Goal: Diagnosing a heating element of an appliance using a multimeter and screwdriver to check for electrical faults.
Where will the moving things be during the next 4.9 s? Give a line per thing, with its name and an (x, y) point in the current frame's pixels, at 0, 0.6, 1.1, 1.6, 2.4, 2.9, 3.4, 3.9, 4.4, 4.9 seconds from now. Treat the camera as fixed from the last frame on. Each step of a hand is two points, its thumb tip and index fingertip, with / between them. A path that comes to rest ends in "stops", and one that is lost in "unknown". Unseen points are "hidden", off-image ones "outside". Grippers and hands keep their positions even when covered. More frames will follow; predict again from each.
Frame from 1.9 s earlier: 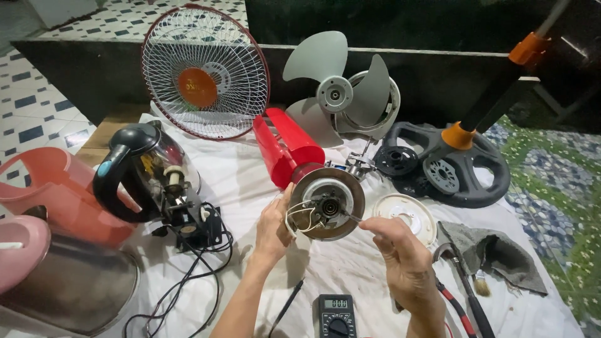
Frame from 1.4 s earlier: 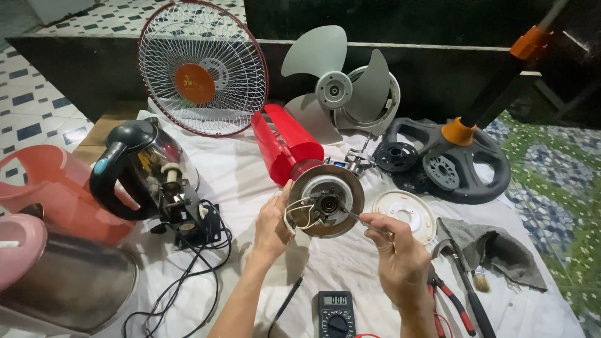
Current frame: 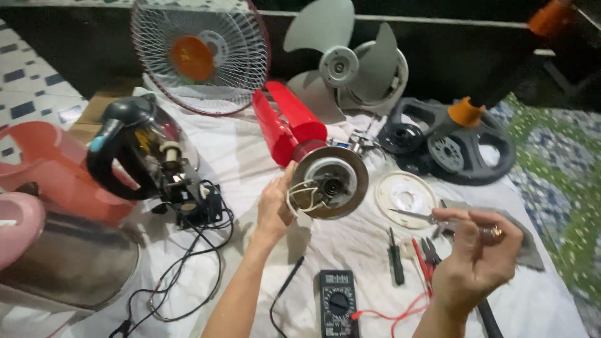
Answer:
steel electric kettle with exposed wiring: (326, 178) (328, 192) (337, 203) (332, 202) (330, 198) (330, 198) (331, 197) (330, 197) (328, 193) (327, 193)
clear tester screwdriver: (443, 221) (449, 300) (398, 279) (364, 266) stops
red and black pliers: (431, 257) (431, 257) (431, 257) (467, 294) (491, 272) (402, 264) (386, 261) (386, 253) (381, 244) (378, 236)
left hand: (296, 197)/(293, 163) (307, 227)/(298, 185) (315, 221)/(311, 195) (310, 222)/(305, 198) (308, 220)/(298, 200) (306, 220)/(297, 200) (300, 219)/(304, 200) (299, 217)/(308, 198) (295, 216)/(302, 193) (295, 217)/(300, 191)
right hand: (473, 216)/(475, 216) (464, 275)/(458, 274) (384, 242)/(384, 239) (430, 245)/(434, 242) (504, 276)/(488, 257) (399, 270)/(390, 263) (402, 279)/(401, 280) (402, 266)/(392, 260) (400, 256)/(391, 253) (401, 247)/(393, 247)

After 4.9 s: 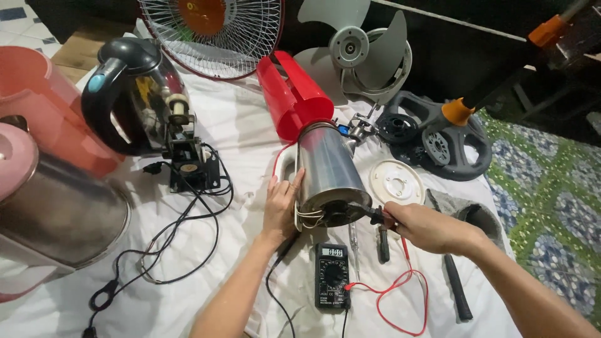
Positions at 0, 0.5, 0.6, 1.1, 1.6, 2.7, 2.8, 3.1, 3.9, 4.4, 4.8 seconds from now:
red and black pliers: (377, 217) (373, 217) (375, 223) (378, 214) (369, 217) (437, 243) (438, 263) stops
black-handled screwdriver: (383, 241) (383, 241) (383, 241) (383, 241) (383, 241) (383, 241) (383, 241) (382, 228) (386, 230) (385, 255) (363, 210)
right hand: (400, 227)/(390, 227) (401, 223)/(389, 222) (396, 225)/(386, 223) (399, 230)/(383, 219) (391, 234)/(388, 226) (409, 254)/(422, 251) (394, 250)/(400, 249) (366, 241)/(371, 238) (381, 243)/(392, 232) (378, 256)/(386, 249) (369, 213)/(373, 195)

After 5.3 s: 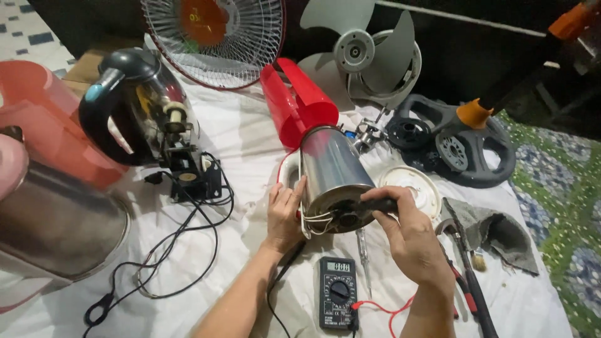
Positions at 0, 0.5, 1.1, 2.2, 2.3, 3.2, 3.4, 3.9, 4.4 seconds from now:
black-handled screwdriver: (373, 205) (395, 194) (391, 196) (388, 198) (388, 194) (385, 196) (396, 198) (384, 199) (380, 206)
left hand: (306, 205)/(302, 177) (323, 210)/(311, 180) (320, 213)/(312, 180) (323, 209)/(310, 174) (319, 210)/(310, 179) (318, 211)/(310, 178) (316, 210)/(307, 178) stops
right hand: (379, 213)/(371, 196) (382, 199)/(399, 176) (379, 202)/(389, 176) (379, 205)/(386, 181) (381, 198)/(395, 183) (372, 201)/(380, 184) (389, 201)/(398, 183) (374, 205)/(378, 189) (370, 213)/(374, 194)

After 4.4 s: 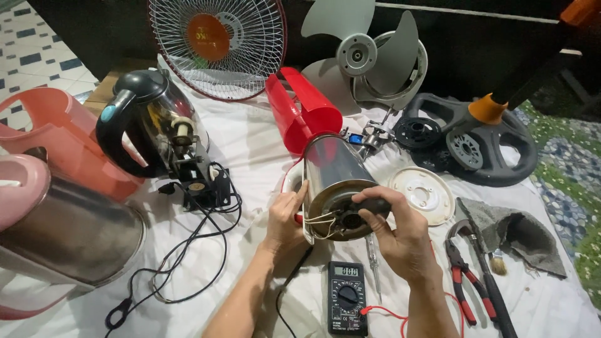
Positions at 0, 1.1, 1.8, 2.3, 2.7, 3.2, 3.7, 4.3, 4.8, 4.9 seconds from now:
black-handled screwdriver: (369, 207) (365, 205) (235, 291) (216, 275) (385, 218) (414, 206) (403, 209) stops
left hand: (314, 211)/(305, 181) (319, 216)/(309, 182) (298, 204)/(307, 186) (319, 216)/(303, 183) (319, 213)/(308, 182) (321, 213)/(308, 182) (318, 210)/(307, 182) (314, 210)/(306, 183) stops
right hand: (364, 214)/(366, 195) (351, 207)/(369, 182) (253, 294)/(248, 261) (235, 280)/(231, 280) (388, 224)/(390, 207) (418, 210)/(409, 198) (403, 217)/(398, 203) (400, 207)/(393, 198) (397, 208)/(404, 194) (401, 205)/(394, 195)

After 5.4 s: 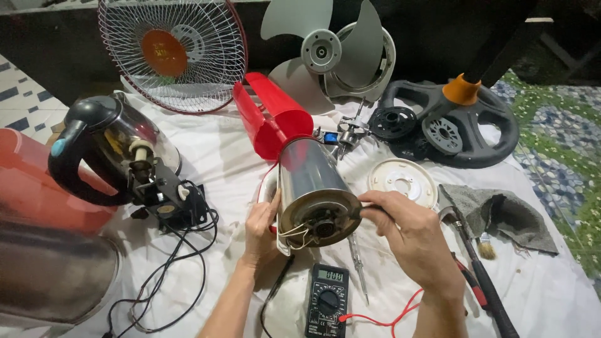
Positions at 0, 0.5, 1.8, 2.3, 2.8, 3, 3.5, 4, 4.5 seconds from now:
steel electric kettle with exposed wiring: (314, 192) (314, 192) (314, 192) (332, 201) (314, 197) (318, 193) (318, 191) (324, 191) (330, 185)
black-handled screwdriver: (367, 210) (369, 206) (369, 209) (384, 220) (373, 234) (389, 220) (352, 215) (361, 213) (387, 203)
left hand: (287, 217)/(277, 193) (291, 220)/(278, 191) (295, 219)/(278, 191) (306, 228)/(303, 204) (285, 221)/(280, 194) (295, 219)/(284, 194) (298, 220)/(285, 193) (296, 217)/(285, 186) (292, 198)/(294, 167)
right hand: (364, 214)/(360, 199) (374, 206)/(372, 201) (366, 217)/(368, 205) (373, 223)/(373, 224) (375, 224)/(367, 220) (394, 222)/(389, 212) (350, 222)/(347, 209) (361, 222)/(357, 203) (394, 209)/(396, 198)

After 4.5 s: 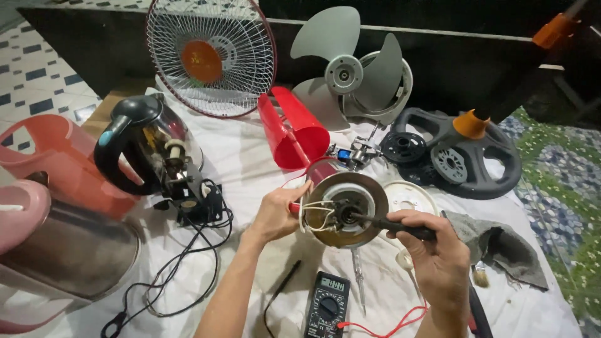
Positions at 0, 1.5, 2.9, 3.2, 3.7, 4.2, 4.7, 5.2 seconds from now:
black-handled screwdriver: (396, 226) (363, 239) (372, 227) (400, 232) (373, 229) (372, 233) (372, 233) (367, 235)
left hand: (306, 209)/(310, 181) (295, 216)/(307, 183) (303, 211)/(307, 178) (299, 209)/(308, 179) (300, 216)/(309, 183) (298, 219)/(311, 184) stops
right hand: (402, 233)/(405, 223) (366, 254)/(363, 248) (377, 236)/(377, 225) (405, 240)/(408, 227) (378, 240)/(382, 224) (374, 246)/(377, 230) (375, 245)/(377, 230) (365, 246)/(369, 233)

